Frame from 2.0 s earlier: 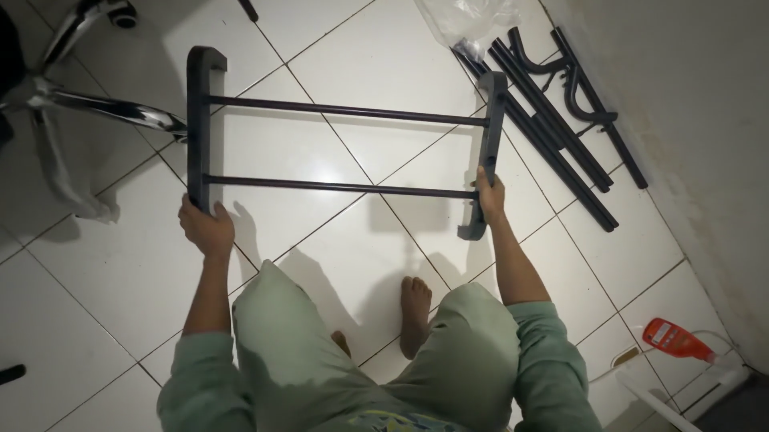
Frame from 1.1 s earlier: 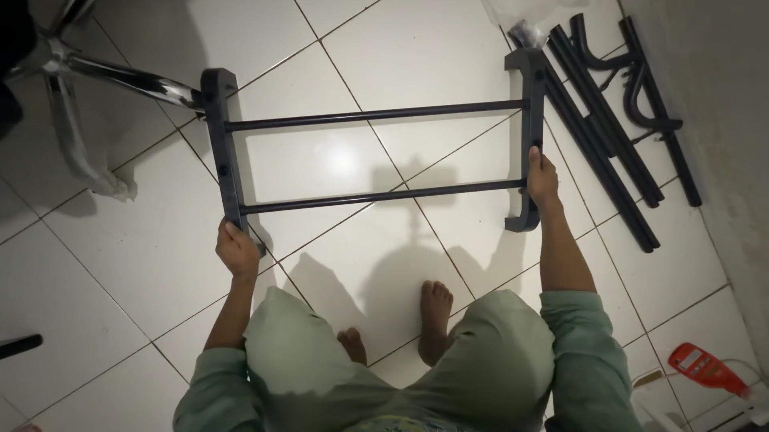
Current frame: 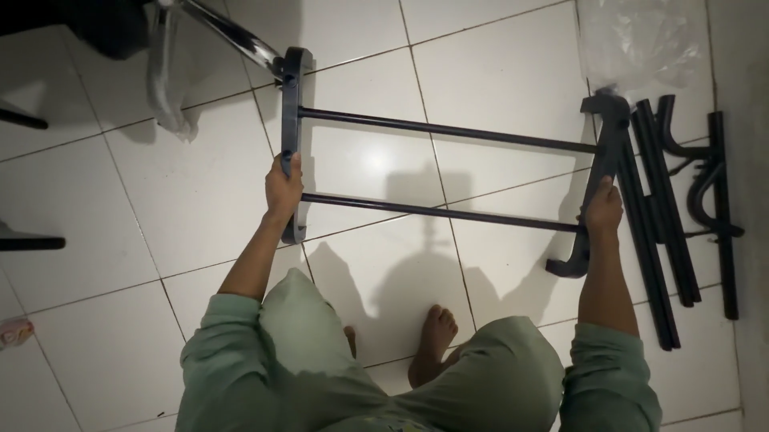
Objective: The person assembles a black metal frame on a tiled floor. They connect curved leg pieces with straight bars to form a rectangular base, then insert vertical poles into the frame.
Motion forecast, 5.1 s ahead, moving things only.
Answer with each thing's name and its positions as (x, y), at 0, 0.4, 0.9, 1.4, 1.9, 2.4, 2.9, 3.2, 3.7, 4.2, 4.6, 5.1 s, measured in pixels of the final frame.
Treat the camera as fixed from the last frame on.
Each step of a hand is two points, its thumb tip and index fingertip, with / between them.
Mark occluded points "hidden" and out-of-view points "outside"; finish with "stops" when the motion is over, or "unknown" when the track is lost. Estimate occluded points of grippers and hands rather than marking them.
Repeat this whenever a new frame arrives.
black rack base with two crossbars: (447, 170) (438, 188) (494, 222) (514, 228) stops
long black metal pole: (638, 240) (638, 240) (638, 240) (638, 240) (638, 240) (638, 240) (638, 240) (638, 240) (632, 229) (704, 189) outside (756, 253)
left hand: (298, 154)/(297, 160) (300, 140)/(302, 147) (429, 104)/(422, 97) (470, 109)/(491, 75) (501, 243)/(512, 221) (500, 241)/(509, 225) (498, 240)/(504, 230) (498, 242)/(506, 231) (497, 245)/(501, 234) (506, 244)/(512, 233) (560, 245)/(571, 217) (462, 224)/(468, 203)
right hand: (609, 174)/(594, 186) (605, 229)/(591, 239) (594, 340)/(575, 341) (573, 352)/(575, 361) (504, 287)/(539, 281) (501, 286)/(529, 278) (608, 275)/(627, 271) (614, 238)/(638, 228) (618, 238)/(627, 230) (684, 226)/(706, 222) (757, 253)/outside (680, 279)/(704, 252)

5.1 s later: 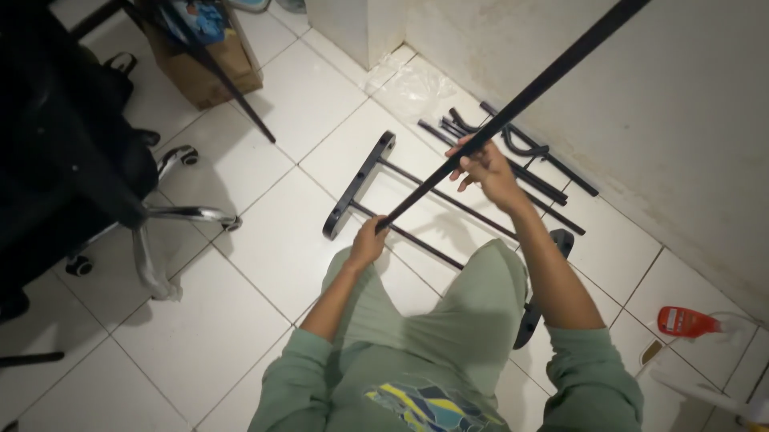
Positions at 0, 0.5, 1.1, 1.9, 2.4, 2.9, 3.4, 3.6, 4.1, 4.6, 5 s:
long black metal pole: (487, 132) (450, 124) (430, 114) (362, 80) (355, 52) (358, 62) (336, 61) (341, 69) (343, 72) (339, 68) (336, 53)
left hand: (388, 230)/(383, 216) (359, 205)/(351, 191) (356, 190)/(354, 178) (367, 81)/(337, 46) (373, 37)/(365, 50) (363, 80)/(357, 74) (359, 83)/(354, 82) (362, 88)/(353, 79) (359, 75)/(354, 72) (366, 84)/(347, 81) (374, 69)/(342, 60)
right hand: (462, 159)/(460, 143) (430, 128)/(432, 120) (420, 112)/(421, 105) (357, 128)/(355, 120) (394, 35)/(391, 6) (337, 5)/(345, 37) (295, 23)/(323, 53) (310, 27)/(325, 64) (319, 10)/(324, 48) (302, 23)/(317, 47) (307, 6)/(323, 26)

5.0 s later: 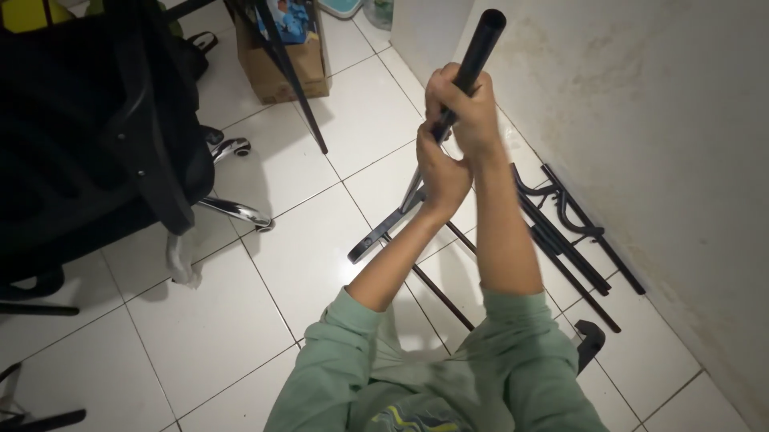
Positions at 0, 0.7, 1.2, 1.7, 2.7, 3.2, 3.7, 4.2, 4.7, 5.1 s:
long black metal pole: (443, 122) (436, 138) (443, 129) (434, 131) (435, 135) (425, 136) (411, 146) (403, 149) (400, 141) (397, 141)
left hand: (471, 140)/(442, 124) (456, 157)/(431, 137) (446, 166)/(428, 161) (442, 171)/(427, 147) (441, 159)/(435, 147) (434, 152)/(431, 146) (423, 165)/(420, 154) (418, 166)/(417, 158) (414, 157)/(411, 151) (409, 163)/(403, 152)
right hand: (435, 78)/(441, 96) (413, 136)/(419, 144) (425, 132)/(434, 136) (414, 115)/(427, 133) (418, 112)/(422, 136) (412, 110)/(412, 134) (401, 122)/(398, 144) (391, 124)/(391, 146) (390, 122)/(389, 140) (383, 117)/(379, 134)

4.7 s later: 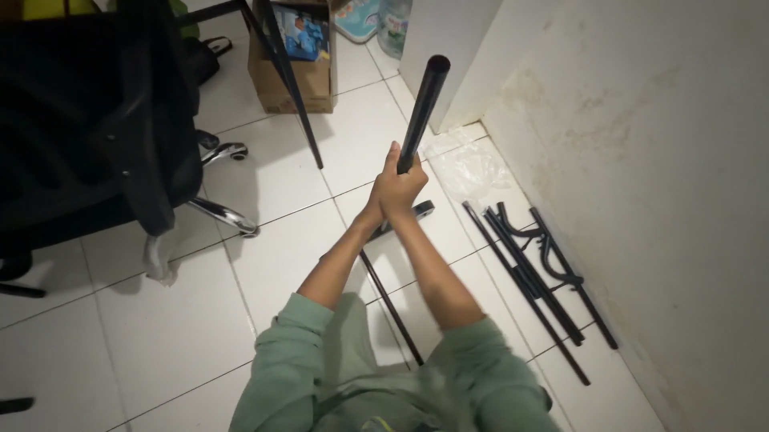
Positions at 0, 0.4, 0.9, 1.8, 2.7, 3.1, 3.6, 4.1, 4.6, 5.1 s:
long black metal pole: (402, 172) (401, 171) (370, 143) (389, 170) stops
long black metal pole: (525, 293) (525, 293) (525, 293) (525, 293) (539, 284) (554, 298) (606, 267) outside outside outside
left hand: (414, 186)/(413, 180) (410, 191)/(404, 179) (384, 172)/(374, 184) (344, 203)/(322, 191) (474, 317)/(479, 312) (461, 356)/(466, 352) (553, 352)/(558, 330) outside/(649, 416) outside outside
right hand: (395, 152)/(393, 169) (389, 147)/(384, 161) (468, 266)/(481, 251) (528, 317)/(528, 313) (534, 311)/(540, 303) (549, 324)/(556, 315) (567, 367)/(579, 358) outside outside outside

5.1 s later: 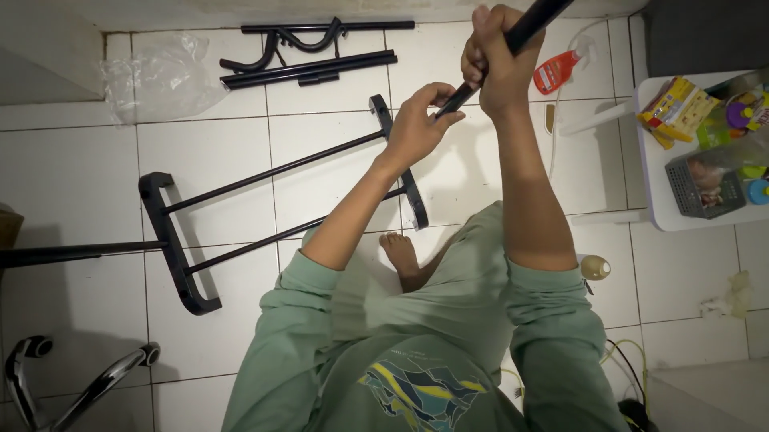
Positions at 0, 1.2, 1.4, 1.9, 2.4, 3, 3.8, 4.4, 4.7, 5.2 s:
long black metal pole: (493, 62) (482, 39) (450, 52) (442, 48) (442, 64) (451, 54) (479, 29) (483, 33) (473, 52) (478, 57)
left hand: (462, 116)/(452, 94) (457, 105)/(444, 73) (453, 96)/(437, 91) (454, 88)/(437, 68) (448, 82)/(439, 60) (458, 78)/(453, 61) (476, 77)/(459, 63) (484, 91)/(461, 62) (468, 82)/(455, 60) (475, 85)/(455, 61)
right hand: (481, 10)/(495, 54) (460, 7)/(458, 47) (421, 39)/(434, 61) (413, 26)/(424, 56) (434, 16)/(432, 55) (447, 7)/(441, 47) (462, 13)/(472, 40) (464, 23)/(476, 42) (463, 17)/(454, 55) (460, 12)/(460, 44)

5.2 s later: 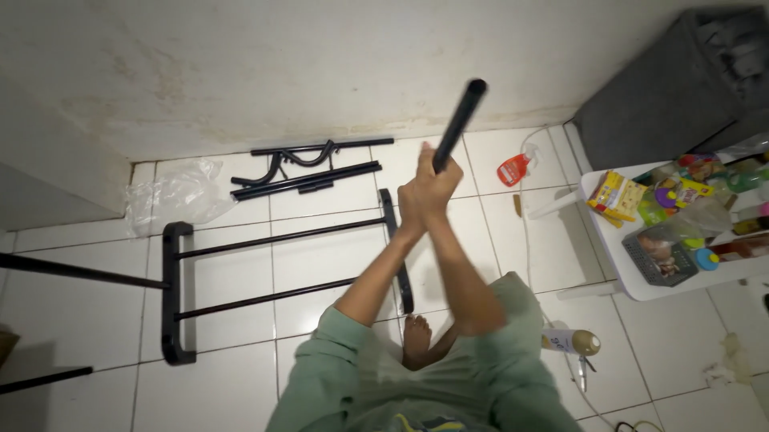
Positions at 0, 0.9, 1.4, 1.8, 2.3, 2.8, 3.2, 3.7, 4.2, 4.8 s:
long black metal pole: (437, 168) (428, 175) (439, 174) (414, 222) stops
short black tube connector: (324, 186) (324, 186) (324, 186) (324, 186) (324, 186) (324, 186) (324, 202) (323, 207) (316, 223) (370, 183)
left hand: (442, 186)/(424, 169) (436, 202)/(419, 189) (436, 212)/(429, 192) (376, 240)/(367, 217) (299, 235)/(295, 222) (292, 207)/(294, 198) (294, 197)/(296, 187) (302, 215)/(291, 203) (308, 234)/(293, 221) (353, 201)/(336, 171)
right hand: (417, 140)/(420, 161) (402, 167)/(415, 181) (410, 161)/(416, 169) (373, 243)/(378, 238) (313, 220)/(309, 214) (310, 200)/(305, 189) (317, 199)/(314, 190) (302, 203)/(308, 198) (294, 229)/(295, 211) (354, 193)/(350, 166)

